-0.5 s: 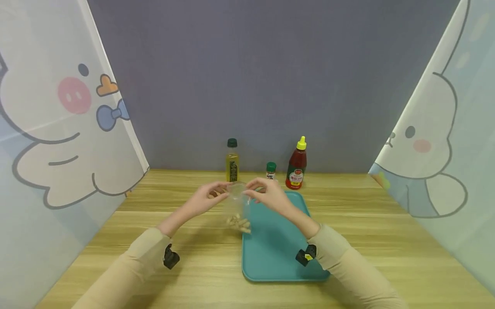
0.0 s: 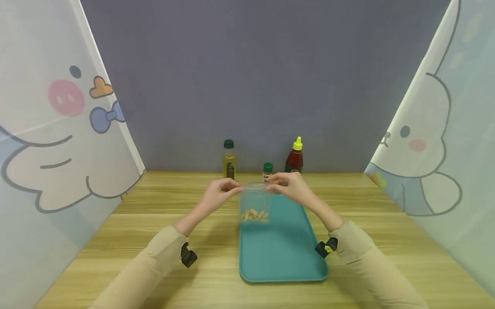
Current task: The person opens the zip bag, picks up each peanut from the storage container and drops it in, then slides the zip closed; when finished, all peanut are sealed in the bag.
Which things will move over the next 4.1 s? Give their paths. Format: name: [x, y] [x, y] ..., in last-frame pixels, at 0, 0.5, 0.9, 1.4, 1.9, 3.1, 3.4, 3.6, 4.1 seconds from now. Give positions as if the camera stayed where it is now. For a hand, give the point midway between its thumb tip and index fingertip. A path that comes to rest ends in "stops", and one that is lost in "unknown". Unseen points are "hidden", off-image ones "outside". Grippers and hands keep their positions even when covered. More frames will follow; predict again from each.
clear zip bag of peanuts: [254, 204] [257, 205] [253, 203] [254, 208] [255, 204] [243, 200] [224, 206] [220, 218] [223, 221]
left hand: [241, 191] [246, 191] [246, 189] [247, 193] [243, 190] [224, 187] [207, 191] [205, 199] [208, 204]
right hand: [266, 186] [271, 188] [259, 186] [251, 193] [260, 189] [254, 185] [237, 193] [233, 199] [236, 201]

